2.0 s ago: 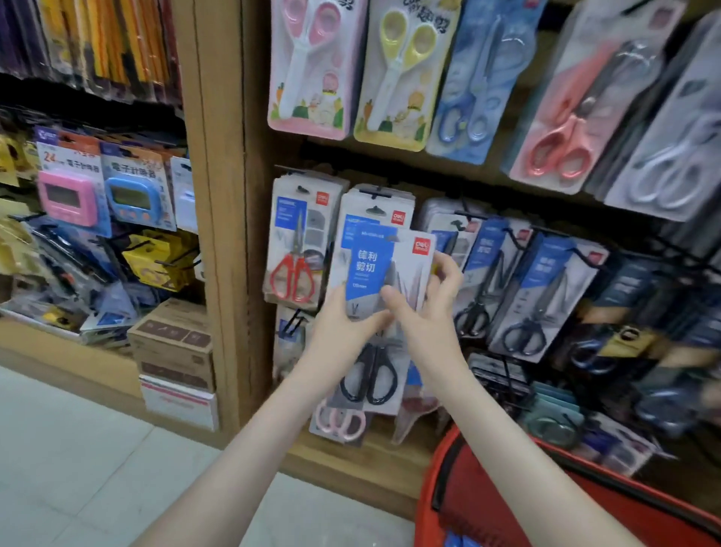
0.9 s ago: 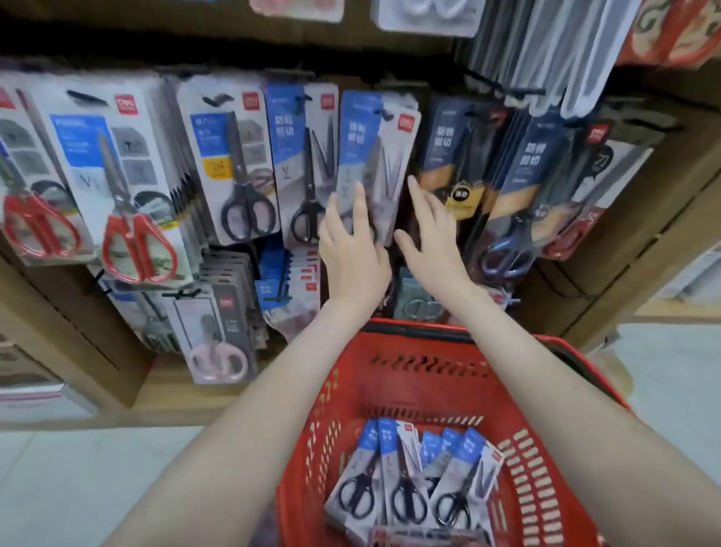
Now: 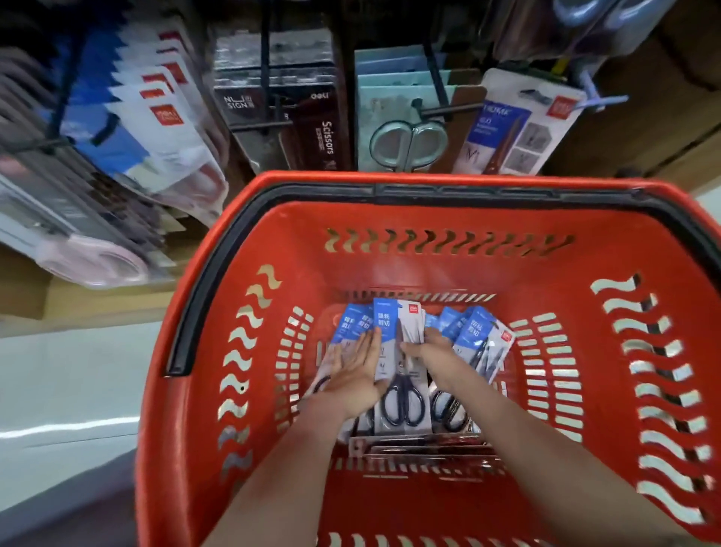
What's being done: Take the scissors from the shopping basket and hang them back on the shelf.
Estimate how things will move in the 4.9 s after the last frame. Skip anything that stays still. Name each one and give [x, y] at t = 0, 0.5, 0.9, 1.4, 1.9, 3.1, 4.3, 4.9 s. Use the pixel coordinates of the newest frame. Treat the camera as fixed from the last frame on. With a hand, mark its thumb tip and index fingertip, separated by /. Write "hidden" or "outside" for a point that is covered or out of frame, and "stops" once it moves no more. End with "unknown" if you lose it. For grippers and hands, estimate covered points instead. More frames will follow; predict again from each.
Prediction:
pair of dark scissors packs, blue and white cards: [400, 367] [437, 341] [423, 381] hidden hidden hidden hidden hidden
left hand: [388, 376]/[377, 325] [408, 335]/[412, 339] [339, 307]/[364, 319] unknown
right hand: [399, 352]/[406, 337] [456, 317]/[448, 306] [492, 299]/[466, 265] [189, 245]/[195, 205] unknown

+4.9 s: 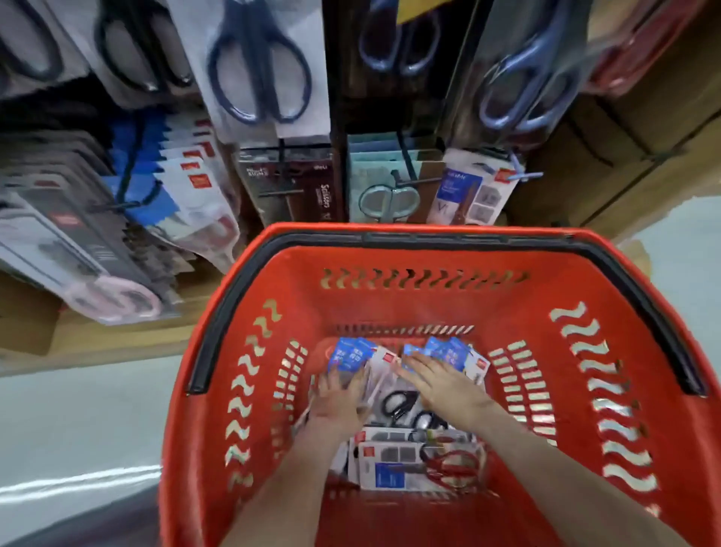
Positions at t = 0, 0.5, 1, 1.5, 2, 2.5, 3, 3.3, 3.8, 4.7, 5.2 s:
navy scissors pack, blue and white card: [344, 389] [358, 387] [360, 364] [388, 379] [298, 436] [182, 411] [259, 133] outside outside hidden hidden
pair of black scissors packs, blue and white cards: hidden hidden hidden [372, 342] [273, 340] [186, 281] [128, 182] [54, 99] [133, 98] [207, 131] [270, 30]
left hand: [366, 402]/[357, 362] [379, 414]/[376, 354] [393, 395]/[366, 321] [425, 414]/[334, 287] [183, 393]/[241, 419] outside/[49, 339] outside outside outside outside outside
right hand: [444, 419]/[400, 353] [422, 395]/[385, 351] [422, 384]/[395, 316] [386, 349]/[382, 303] [332, 342]/[304, 285] [218, 285]/[233, 212] outside unknown

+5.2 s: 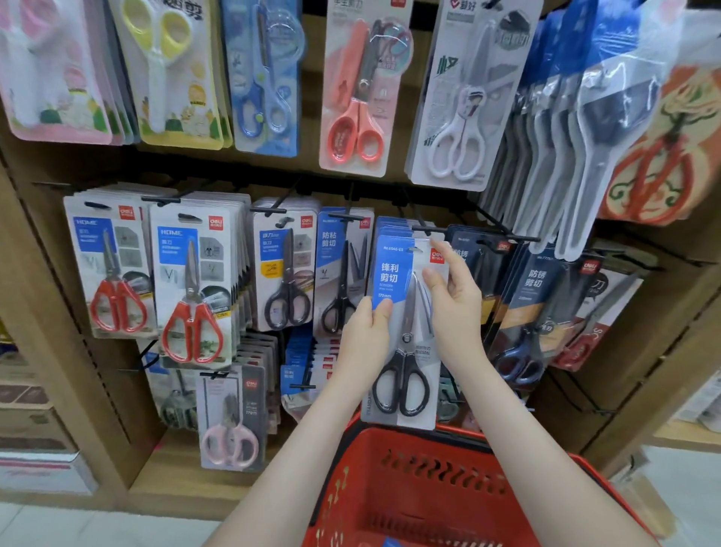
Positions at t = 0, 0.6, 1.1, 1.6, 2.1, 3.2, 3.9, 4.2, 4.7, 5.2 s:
pair of black scissors packs, blue and white cards: [406, 330] [405, 317] [397, 287] stops
black-bladed scissors pack: hidden hidden outside outside outside [373, 428] [339, 311] [338, 278] stops
left hand: [384, 297]/[391, 313] [387, 286]/[386, 285] [406, 372]/[406, 336] outside outside [375, 398]/[341, 327] [338, 286]/[305, 232] [332, 278]/[308, 228] [363, 285]/[343, 234] [400, 507]/[409, 470]
right hand: [426, 270]/[430, 238] [423, 262]/[425, 233] [429, 352]/[447, 314] outside outside [394, 372]/[383, 375] [358, 257]/[367, 282] [362, 269]/[387, 234] [366, 291]/[390, 243] outside/[422, 510]

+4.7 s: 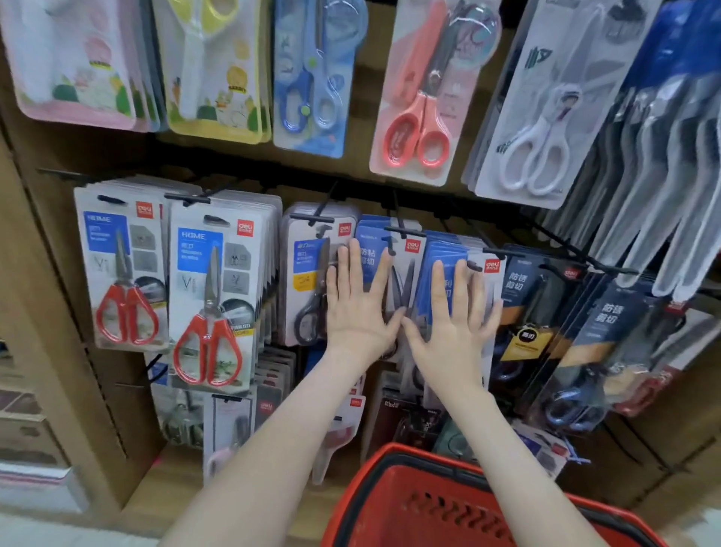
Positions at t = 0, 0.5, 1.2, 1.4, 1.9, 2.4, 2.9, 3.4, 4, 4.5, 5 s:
black-bladed scissors pack: outside outside outside outside outside [488, 504] [398, 358] [381, 309] [374, 308] stops
left hand: [401, 304]/[382, 246] outside/[441, 521] outside outside outside [462, 484]/[448, 391] [378, 350]/[362, 268] [359, 324]/[348, 261] outside outside outside
right hand: [407, 313]/[440, 261] outside outside outside outside/[529, 544] [501, 459]/[521, 398] [416, 320]/[428, 260] [386, 319]/[403, 258] outside outside outside

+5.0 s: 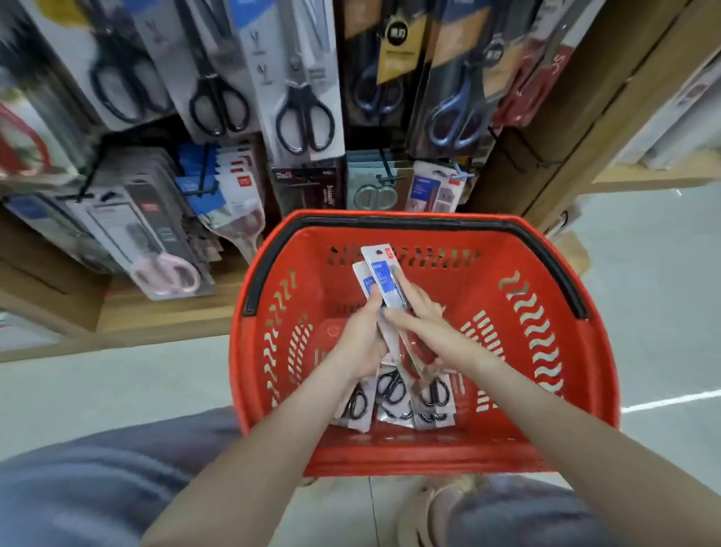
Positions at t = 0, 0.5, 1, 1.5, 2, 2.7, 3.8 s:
pair of red scissors packs: [394, 316] [244, 273] outside outside outside outside outside
left hand: [376, 287]/[403, 294] [134, 220]/[197, 231] outside outside outside outside outside
right hand: [380, 311]/[389, 266] [266, 252]/[264, 248] outside outside outside outside outside

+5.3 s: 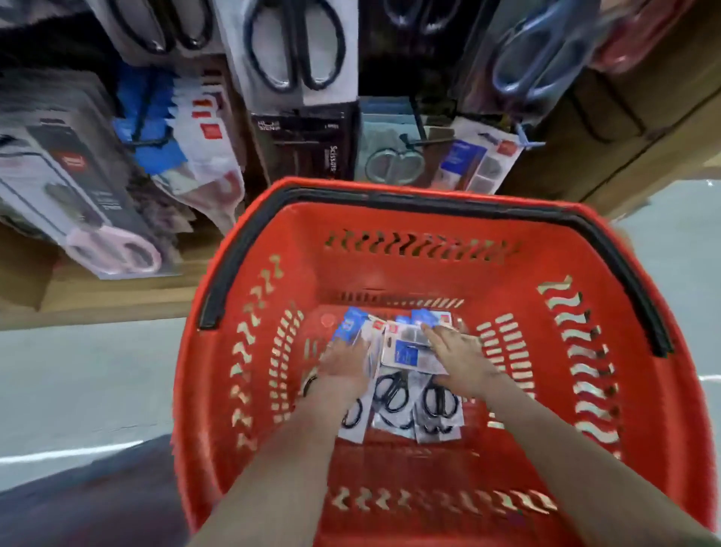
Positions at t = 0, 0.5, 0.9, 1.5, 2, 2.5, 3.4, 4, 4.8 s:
red scissors pack: [428, 350] [426, 345] [456, 342] [399, 316] hidden outside outside outside outside
dark scissors pack with yellow sticker on back: [341, 355] [345, 358] [364, 364] [250, 367] hidden hidden hidden hidden hidden
left hand: [363, 371]/[362, 341] [363, 384]/[330, 338] [381, 352]/[378, 353] [236, 355]/[232, 354] unknown
right hand: [430, 373]/[424, 318] [421, 370]/[418, 310] [428, 354]/[448, 275] [330, 324]/[429, 175] unknown

